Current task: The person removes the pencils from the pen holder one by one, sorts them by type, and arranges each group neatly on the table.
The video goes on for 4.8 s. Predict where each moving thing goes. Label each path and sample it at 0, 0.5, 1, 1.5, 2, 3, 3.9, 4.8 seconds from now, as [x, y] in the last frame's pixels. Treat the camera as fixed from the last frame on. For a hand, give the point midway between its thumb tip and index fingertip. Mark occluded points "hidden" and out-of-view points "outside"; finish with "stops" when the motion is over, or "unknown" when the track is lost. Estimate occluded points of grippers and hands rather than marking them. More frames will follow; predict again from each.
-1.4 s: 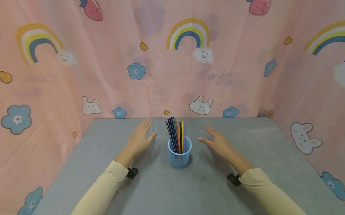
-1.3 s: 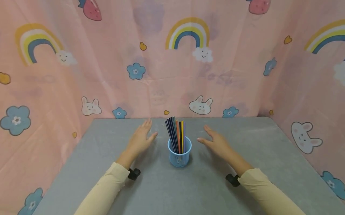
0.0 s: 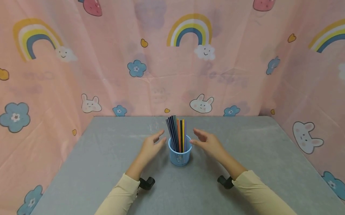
purple pencil: [185, 137] [185, 137] [185, 137] [185, 137] [185, 137] [185, 137] [187, 133] [200, 120]
left hand: [170, 133] [171, 136] [175, 139] stops
right hand: [196, 134] [195, 134] [194, 133] [192, 130] [191, 129] [190, 128] [192, 121] [208, 106]

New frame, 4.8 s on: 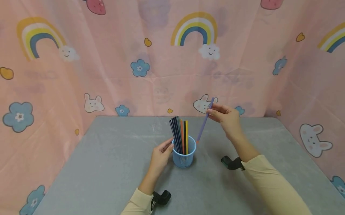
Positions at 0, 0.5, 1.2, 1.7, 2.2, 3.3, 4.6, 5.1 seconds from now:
purple pencil: [205, 121] [212, 130] [209, 145] [207, 150] [205, 153] [202, 155] stops
right hand: [213, 107] [218, 115] [213, 129] [211, 135] [208, 138] [205, 142] [203, 130] [196, 127]

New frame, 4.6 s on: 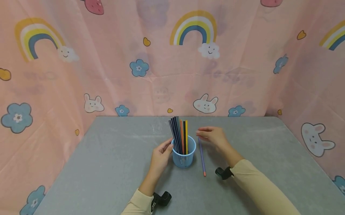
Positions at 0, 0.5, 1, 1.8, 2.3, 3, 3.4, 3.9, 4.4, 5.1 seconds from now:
yellow pencil with blue end: [187, 137] [187, 137] [187, 137] [188, 137] [190, 134] [195, 127] [202, 123] [207, 132] [209, 142] [209, 148]
right hand: [203, 130] [196, 127] [192, 127] [192, 127] [195, 121] [202, 111] [208, 108] [213, 116] [213, 126] [212, 130]

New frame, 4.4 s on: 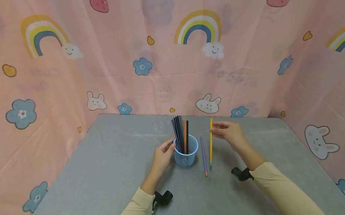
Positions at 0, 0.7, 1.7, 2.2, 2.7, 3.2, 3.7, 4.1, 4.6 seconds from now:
yellow pencil with blue end: [211, 142] [211, 148] [209, 154] stops
right hand: [215, 126] [214, 131] [212, 139] [211, 141] [210, 142] [211, 133] [202, 128] [199, 127] [195, 126]

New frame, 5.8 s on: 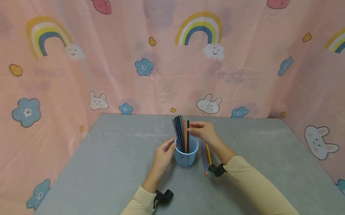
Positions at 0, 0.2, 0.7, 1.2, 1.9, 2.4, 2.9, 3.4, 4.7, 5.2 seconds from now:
black pencil with metal end: [188, 137] [188, 137] [188, 137] [188, 137] [192, 132] [196, 128] [201, 125] [207, 121] [217, 143] [217, 149]
right hand: [193, 126] [194, 126] [193, 126] [193, 126] [199, 118] [203, 113] [209, 109] [215, 105] [221, 126] [219, 132]

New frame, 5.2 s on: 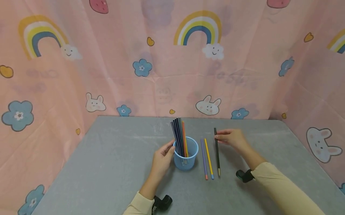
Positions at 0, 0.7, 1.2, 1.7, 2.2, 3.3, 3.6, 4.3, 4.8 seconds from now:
black pencil with metal end: [217, 152] [216, 156] [215, 158] stops
right hand: [219, 134] [218, 139] [216, 141] [216, 143] [214, 139] [192, 128] [190, 128] stops

